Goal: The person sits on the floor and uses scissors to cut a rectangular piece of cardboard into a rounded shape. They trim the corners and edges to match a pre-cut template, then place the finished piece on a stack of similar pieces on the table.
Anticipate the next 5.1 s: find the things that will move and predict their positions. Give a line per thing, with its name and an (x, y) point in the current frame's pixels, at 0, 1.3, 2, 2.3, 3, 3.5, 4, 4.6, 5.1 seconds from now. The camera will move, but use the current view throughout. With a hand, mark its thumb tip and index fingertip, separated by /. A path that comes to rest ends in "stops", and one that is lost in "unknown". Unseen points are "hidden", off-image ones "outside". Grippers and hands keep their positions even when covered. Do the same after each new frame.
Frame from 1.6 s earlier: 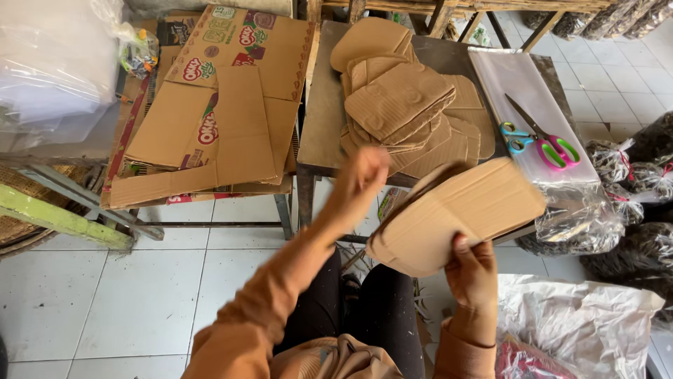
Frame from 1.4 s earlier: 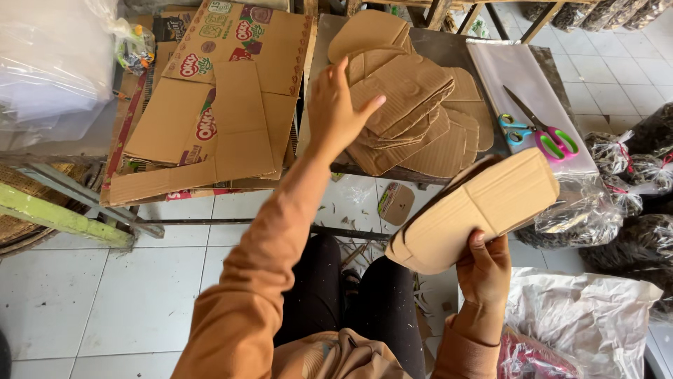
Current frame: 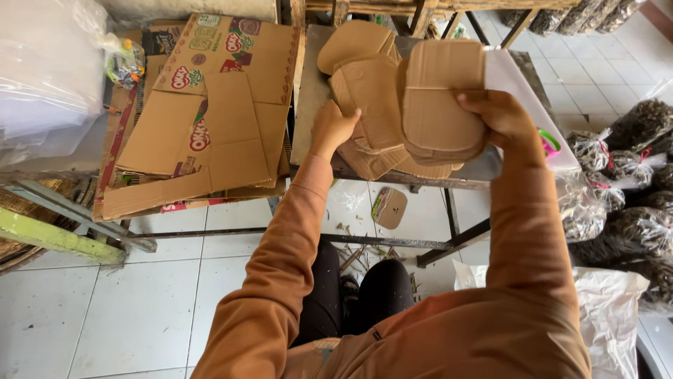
stack of rounded cardboard cutouts: (443, 99) (442, 181) (453, 224) (464, 215) (492, 226) (438, 184) (442, 117) (387, 63) (398, 40)
rounded cardboard cutout: (454, 104) (454, 104) (454, 104) (454, 104) (456, 132) hidden hidden hidden hidden
small stack of rounded cardboard cutouts: (355, 44) (355, 44) (355, 44) (355, 44) (355, 44) (355, 44) (355, 44) (373, 107) hidden
left hand: (362, 110)/(338, 110) (405, 146)/(403, 142) (421, 149)/(414, 112) (458, 168)/(441, 175) (438, 153)/(413, 106) (395, 149)/(386, 154) (328, 52)/(307, 52) (364, 41)/(350, 65) (386, 77)/(371, 66)
right hand: (462, 99)/(455, 100) (458, 208)/(446, 197) (463, 247)/(453, 230) (470, 242)/(460, 225) (508, 249)/(501, 234) (454, 197)/(450, 185) (445, 121)/(474, 90) (396, 58)/(401, 71) (401, 53)/outside

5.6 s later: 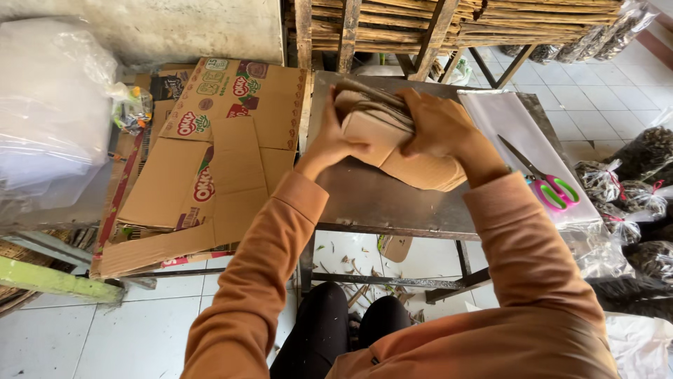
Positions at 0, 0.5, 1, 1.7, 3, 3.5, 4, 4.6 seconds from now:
stack of rounded cardboard cutouts: (397, 139) (415, 144) (419, 146) (412, 146) (387, 107) (358, 86) (360, 92) (360, 92)
L-shaped cardboard piece: (233, 194) (233, 194) (233, 194) (233, 194) (233, 194) (233, 194) (234, 191) (203, 197)
left hand: (372, 143)/(330, 84) (363, 156)/(358, 109) (380, 159)/(367, 112) (368, 170)/(359, 119) (378, 93)/(371, 101) (338, 73)/(318, 80) (267, 251)/(254, 199) (160, 251)/(146, 239)
right hand: (405, 158)/(397, 96) (541, 123)/(511, 99) (512, 143)/(476, 120) (432, 190)/(478, 123) (403, 92)/(396, 100) (375, 60)/(383, 70) (335, 351)/(337, 336) outside

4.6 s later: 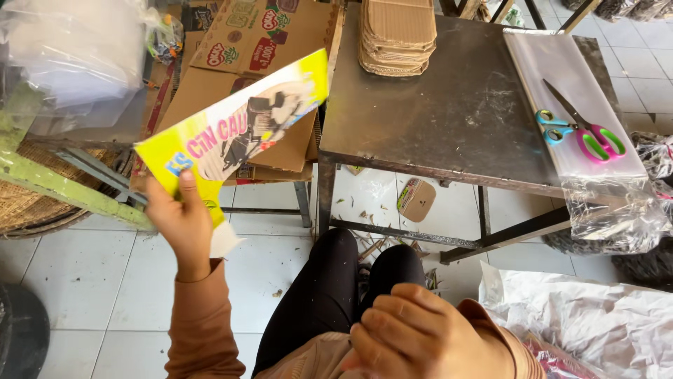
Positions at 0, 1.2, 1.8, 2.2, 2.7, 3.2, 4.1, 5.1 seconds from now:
L-shaped cardboard piece: (233, 128) (405, 179) (362, 150) (381, 152) (381, 173) (361, 177) (377, 223) (376, 231)
pink and green scissors: (587, 128) (587, 128) (587, 128) (587, 128) (579, 129) (521, 271) (438, 374) (424, 343)
left hand: (192, 170)/(180, 158) (369, 266)/(376, 254) (354, 249)/(359, 246) (355, 238)/(358, 242) (336, 238)/(343, 225) (313, 236)/(319, 220) (301, 268)/(299, 237) (417, 289)/(420, 285)
right hand: (345, 356)/(360, 326) (413, 241)/(415, 229) (405, 350)/(440, 347) (604, 125)/(620, 111) (566, 138)/(592, 140) (532, 292)/(524, 268) outside/(426, 348) (416, 374)/(409, 324)

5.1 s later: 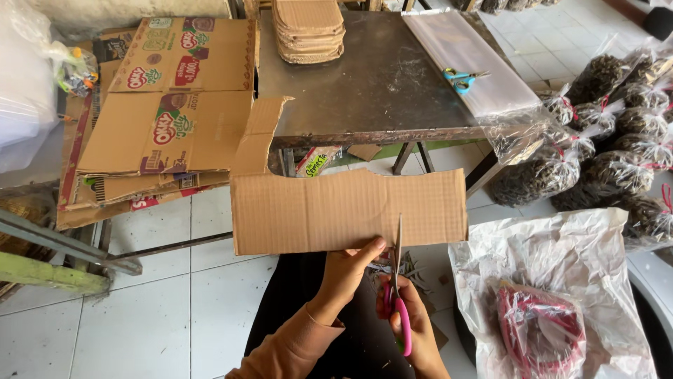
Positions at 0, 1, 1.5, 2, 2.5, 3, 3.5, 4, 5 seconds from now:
L-shaped cardboard piece: (336, 213) (343, 228) (340, 239) (334, 231) (317, 226) (312, 230) (315, 234) (319, 223) (346, 199)
pink and green scissors: (396, 290) (403, 277) (405, 281) (407, 278) (410, 267) (403, 286) (404, 286) (402, 280) (398, 292)
left hand: (380, 243)/(382, 240) (389, 264)/(394, 263) (391, 276)/(398, 278) (387, 279)/(389, 272) (373, 279)/(375, 269) (365, 285)/(366, 287) (370, 291)/(374, 282) (362, 291)/(368, 276) (328, 212)/(317, 204)
right hand: (394, 317)/(381, 280) (398, 304)/(391, 278) (393, 298)/(391, 277) (398, 296)/(392, 300) (412, 283)/(397, 282) (393, 311)/(389, 277) (392, 311)/(389, 286) (399, 311)/(386, 284) (380, 309)/(389, 278)

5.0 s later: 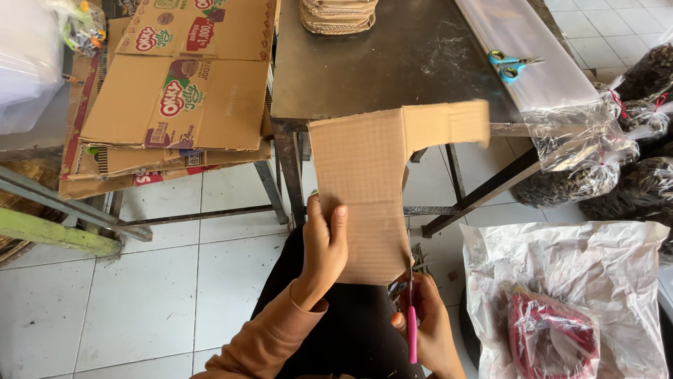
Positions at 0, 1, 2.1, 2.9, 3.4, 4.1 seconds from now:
L-shaped cardboard piece: (360, 195) (387, 255) (367, 252) (364, 227) (399, 176) (359, 189)
pink and green scissors: (411, 302) (430, 272) (439, 264) (453, 244) (469, 241) (426, 267)
left hand: (340, 207)/(328, 197) (357, 255)/(352, 253) (347, 249)/(333, 245) (363, 217)/(371, 206) (357, 202)/(386, 185) (382, 232)/(384, 215)
right hand: (389, 315)/(399, 281) (427, 302)/(413, 252) (440, 288)/(418, 256) (430, 251)/(433, 237) (443, 242)/(455, 228) (410, 297)/(414, 250)

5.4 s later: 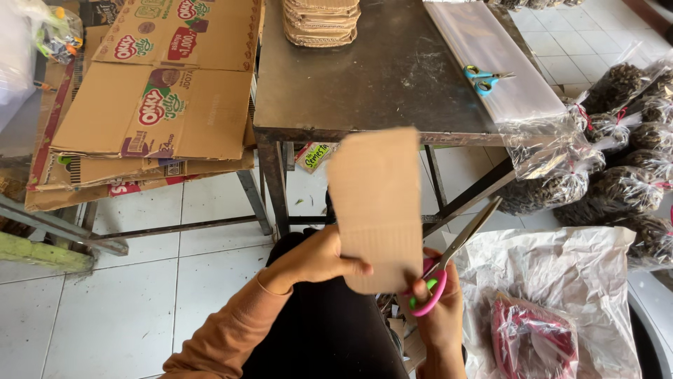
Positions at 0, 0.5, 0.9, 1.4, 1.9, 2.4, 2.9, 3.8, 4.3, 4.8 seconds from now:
L-shaped cardboard piece: (376, 211) (367, 239) (359, 258) (347, 272) (320, 270) (320, 270) (355, 253) (311, 234) (314, 239) (317, 228)
pink and green scissors: (443, 263) (429, 273) (413, 285) (410, 286) (403, 302) (403, 294) (436, 256) (395, 284) (396, 285) (403, 298)
left hand: (371, 273)/(376, 232) (348, 206)/(339, 208) (350, 227)/(334, 214) (348, 244)/(332, 228) (343, 247)/(329, 227) (352, 246)/(333, 230) (374, 227)/(380, 213) (343, 263)/(347, 261) (344, 268)/(346, 254) (339, 269)/(339, 244)
right hand: (416, 282)/(422, 256) (412, 302)/(414, 256) (401, 314)/(400, 272) (395, 312)/(395, 282) (383, 322)/(391, 289) (388, 315)/(389, 289) (408, 267)/(417, 252) (384, 310)/(384, 272) (377, 309)/(383, 289) (380, 315)/(390, 283)

